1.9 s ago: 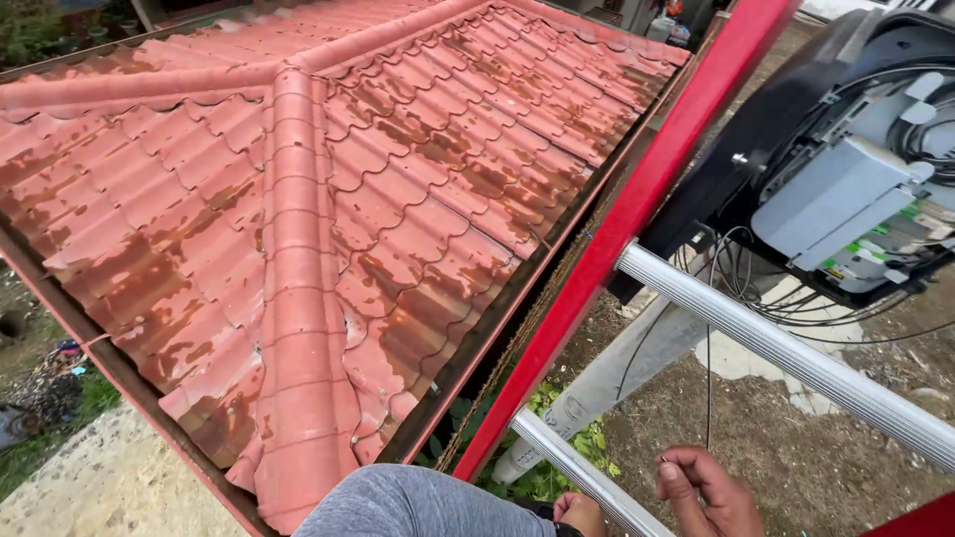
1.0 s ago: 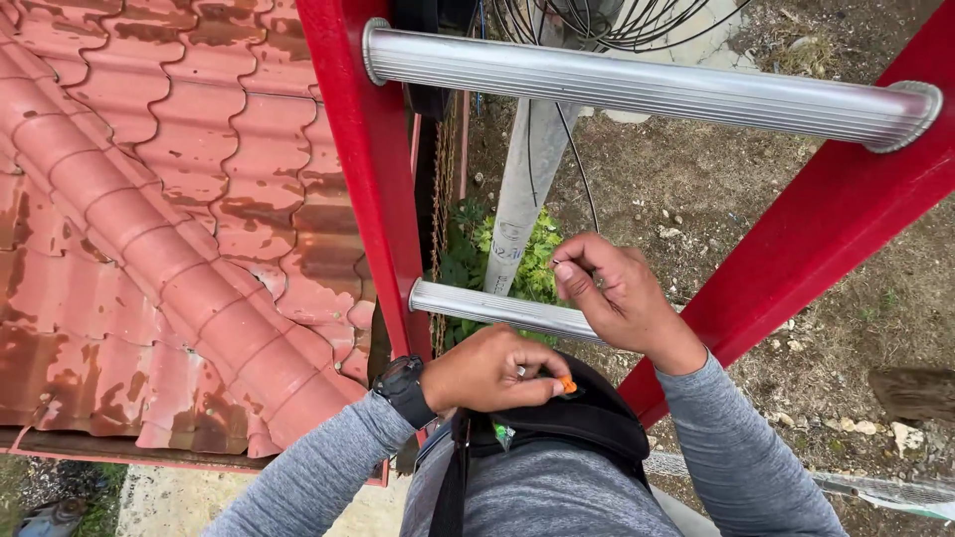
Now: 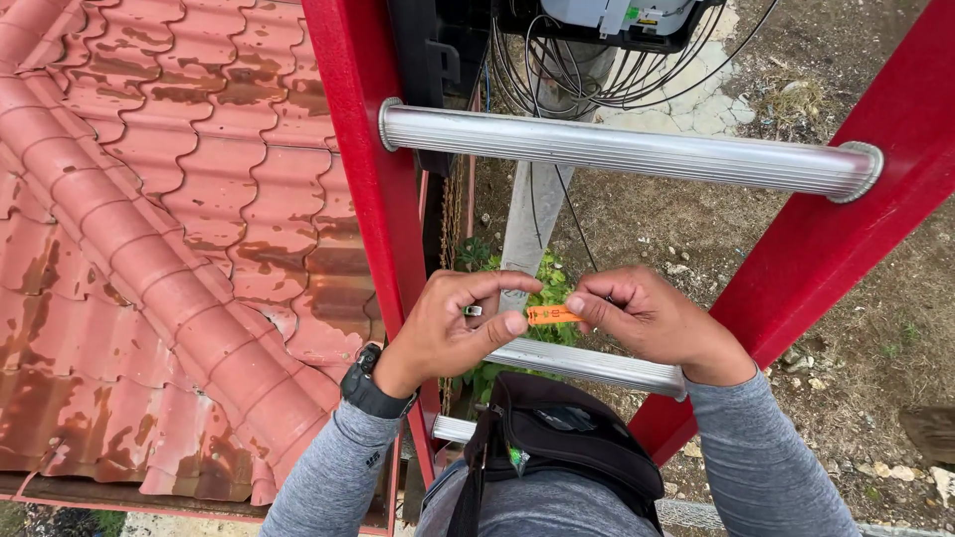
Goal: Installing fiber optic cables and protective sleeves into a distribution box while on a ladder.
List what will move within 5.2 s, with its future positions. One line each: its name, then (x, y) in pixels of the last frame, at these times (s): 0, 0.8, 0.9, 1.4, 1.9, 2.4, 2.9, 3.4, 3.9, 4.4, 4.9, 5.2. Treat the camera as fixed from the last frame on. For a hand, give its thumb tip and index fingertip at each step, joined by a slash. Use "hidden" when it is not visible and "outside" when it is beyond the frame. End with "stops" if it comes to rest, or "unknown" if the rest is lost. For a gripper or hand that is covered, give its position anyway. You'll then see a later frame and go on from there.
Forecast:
orange plastic fiber guide tool: (554, 315) (547, 258) (537, 272) (502, 290) (475, 305) (500, 273) (504, 254) (507, 247) (519, 237) stops
black fiber optic drop cable: (582, 239) (631, 212) (643, 216) (510, 245) (573, 218) (568, 222) (569, 238) (575, 232) (558, 233) stops
left hand: (530, 320)/(532, 285) (494, 257)/(514, 274) (518, 267)/(537, 273) unknown
right hand: (577, 290)/(584, 319) (561, 271)/(572, 270) (545, 295)/(563, 282) (489, 281)/(486, 281) (496, 292)/(495, 278) (564, 293)/(553, 263) (563, 309)/(566, 307) (569, 302)/(567, 291) (576, 288)/(578, 293) (573, 285)/(573, 288) stops

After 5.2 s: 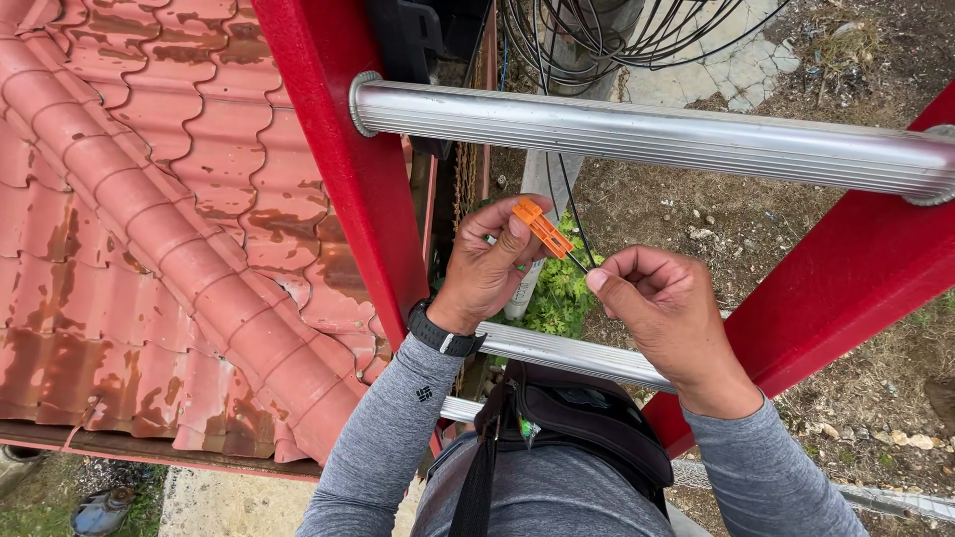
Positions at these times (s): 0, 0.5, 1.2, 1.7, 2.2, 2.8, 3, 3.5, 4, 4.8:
orange plastic fiber guide tool: (543, 227) (547, 233) (549, 244) (551, 242) (553, 242) (551, 242) (549, 237) (519, 246) (610, 409) hidden
black fiber optic drop cable: (577, 221) (571, 223) (564, 213) (567, 208) (576, 211) (585, 219) (601, 222) (632, 217) (639, 211) (617, 222)
left hand: (519, 225)/(550, 207) (522, 230)/(556, 212) (523, 239)/(552, 220) (496, 222)/(560, 218) (534, 229)/(553, 235) (543, 232)/(550, 242) (540, 227)/(550, 237) (511, 240)/(520, 249) (595, 410)/(588, 402) (524, 261)/(573, 256)
right hand: (594, 280)/(594, 283) (587, 276)/(587, 279) (580, 274)/(574, 265) (582, 265)/(577, 272) (580, 265)/(576, 269) (584, 278)/(581, 290) (592, 284)/(590, 293) (626, 273)/(625, 282) (626, 269)/(628, 276) (553, 323)/(546, 296)

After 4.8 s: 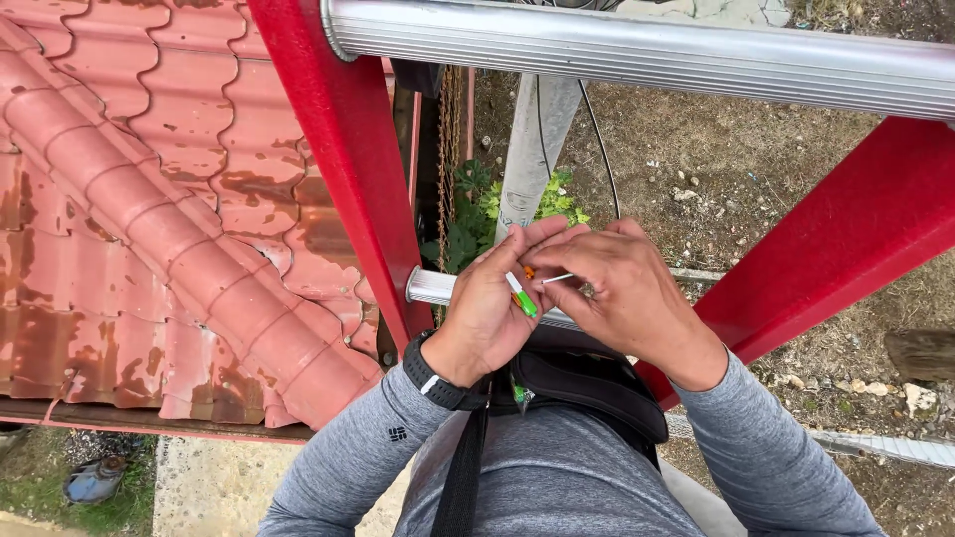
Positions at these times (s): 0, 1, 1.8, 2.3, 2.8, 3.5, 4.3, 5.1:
black fiber optic drop cable: (612, 182) (564, 168) (565, 176) (559, 178) (575, 180) (575, 181) (568, 182) (595, 177)
small orange cable clip: (528, 273) (542, 229) (500, 238) (508, 246) (523, 257) (529, 262) stops
green and white fiber connector: (522, 295) (494, 265) (435, 264) (444, 265) (451, 269) (450, 271) (450, 269) (458, 268)
left hand: (512, 225)/(563, 219) (537, 240)/(539, 220) (496, 249)/(494, 232) (504, 256)/(502, 239) (516, 267)/(515, 251) (522, 271)/(521, 258) (522, 272)/(518, 259) (530, 269)/(524, 255)
right hand: (543, 291)/(536, 263) (556, 231)/(550, 222) (566, 255)/(522, 246) (545, 266)/(533, 263) (535, 264)/(524, 262) (532, 269)/(522, 259) (534, 273)/(527, 262) (537, 265)/(530, 258)

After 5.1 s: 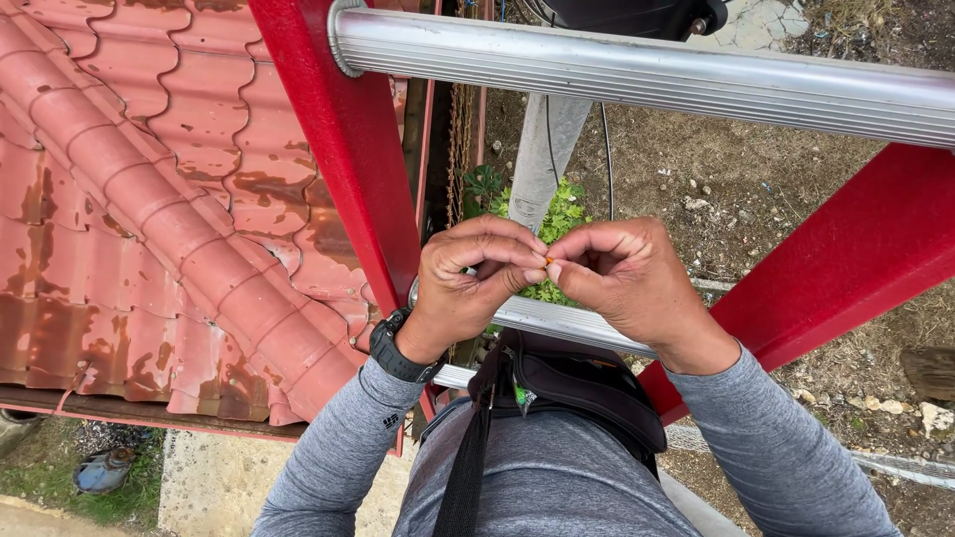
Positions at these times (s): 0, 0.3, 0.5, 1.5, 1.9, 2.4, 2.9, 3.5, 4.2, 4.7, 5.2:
black fiber optic drop cable: (610, 185) (602, 185) (600, 184) (608, 185) (606, 189) (608, 190) (612, 169) (619, 155) (609, 144) (612, 143) (601, 139)
small orange cable clip: (548, 263) (549, 264) (551, 265) (549, 271) (552, 275) (551, 275) (552, 254) (564, 242) (558, 232) (562, 230) (544, 207)
green and white fiber connector: (472, 272) (472, 270) (473, 269) (473, 272) (475, 277) (475, 275) (472, 257) (477, 244) (465, 232) (469, 233) (477, 226)
left hand: (543, 275)/(538, 261) (543, 275)/(538, 261) (543, 277)/(539, 261) (542, 279)/(542, 266) (546, 285)/(543, 272) (542, 283)/(542, 268) (544, 265)/(544, 250) (555, 252)/(555, 234) (547, 245)/(552, 227) (551, 240)/(553, 222) (540, 209)/(539, 195)
right hand: (550, 271)/(543, 264) (550, 273)/(546, 266) (552, 272)/(547, 267) (554, 277)/(552, 272) (552, 282)/(549, 280) (556, 285)/(548, 278) (559, 266)/(554, 260) (568, 250)/(564, 249) (568, 234)/(558, 238) (566, 234)/(560, 234) (549, 225)/(551, 206)

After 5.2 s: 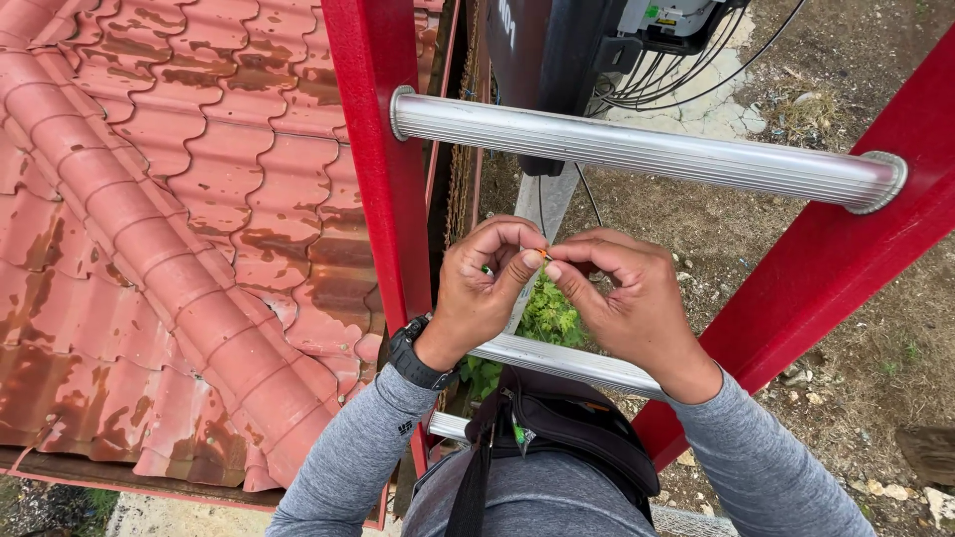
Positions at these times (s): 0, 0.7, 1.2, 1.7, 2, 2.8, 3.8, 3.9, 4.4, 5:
black fiber optic drop cable: (591, 200) (613, 195) (621, 185) (622, 185) (625, 191) stops
small orange cable clip: (545, 255) (541, 250) (556, 237) (547, 242) (545, 250) stops
green and white fiber connector: (486, 270) (462, 269) hidden hidden hidden hidden hidden hidden hidden hidden
small translucent plastic packet: hidden hidden hidden hidden hidden (534, 376) (498, 299) (453, 306) (451, 343) hidden
left hand: (541, 256)/(540, 246) (509, 235)/(515, 238) (562, 431)/(562, 426) (547, 425)/(561, 380) (556, 423)/(553, 415) (503, 353)/(519, 350) (496, 296)/(498, 276) (520, 323)/(507, 288) (559, 400)/(582, 369) (544, 416)/(578, 366)
right hand: (549, 270)/(551, 253) (564, 266)/(567, 259) (583, 252)/(589, 245) (577, 257)/(580, 249) (576, 264)/(579, 257) stops

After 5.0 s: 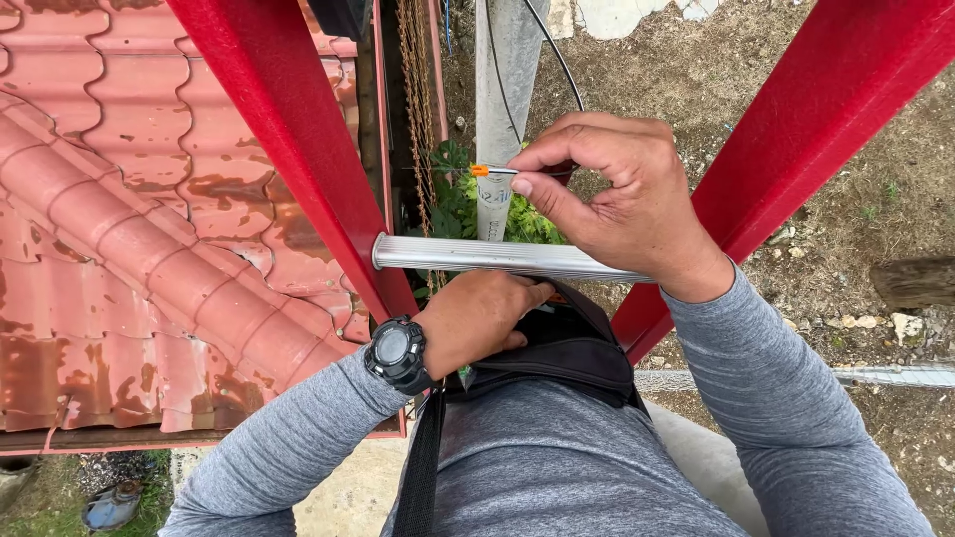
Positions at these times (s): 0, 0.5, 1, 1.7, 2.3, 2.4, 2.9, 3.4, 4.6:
orange plastic fiber guide tool: hidden hidden hidden hidden (515, 190) (511, 186) (513, 193) (517, 235) (497, 176)
black fiber optic drop cable: (569, 75) (565, 76) (562, 80) (571, 82) (538, 109) (540, 114) (604, 108) (593, 94) (598, 109)
small orange cable clip: (479, 170) (476, 172) (473, 177) (486, 173) (562, 158) (570, 162) (551, 250) (552, 273) hidden
left hand: (518, 344)/(549, 287) (524, 342)/(552, 292) (597, 361)/(596, 354) (567, 331)/(564, 330) (497, 194)/(498, 175) (493, 191)/(497, 169) (494, 201)/(498, 182) (508, 252)/(528, 221) (489, 175)/(497, 163)
right hand: (518, 179)/(521, 166) (515, 184)/(518, 170) (512, 190)/(512, 176) (524, 185)/(524, 175) (553, 199)/(542, 198) (543, 198)/(543, 196) (537, 208)/(532, 182) (541, 227)/(515, 210) (526, 198)/(528, 186)

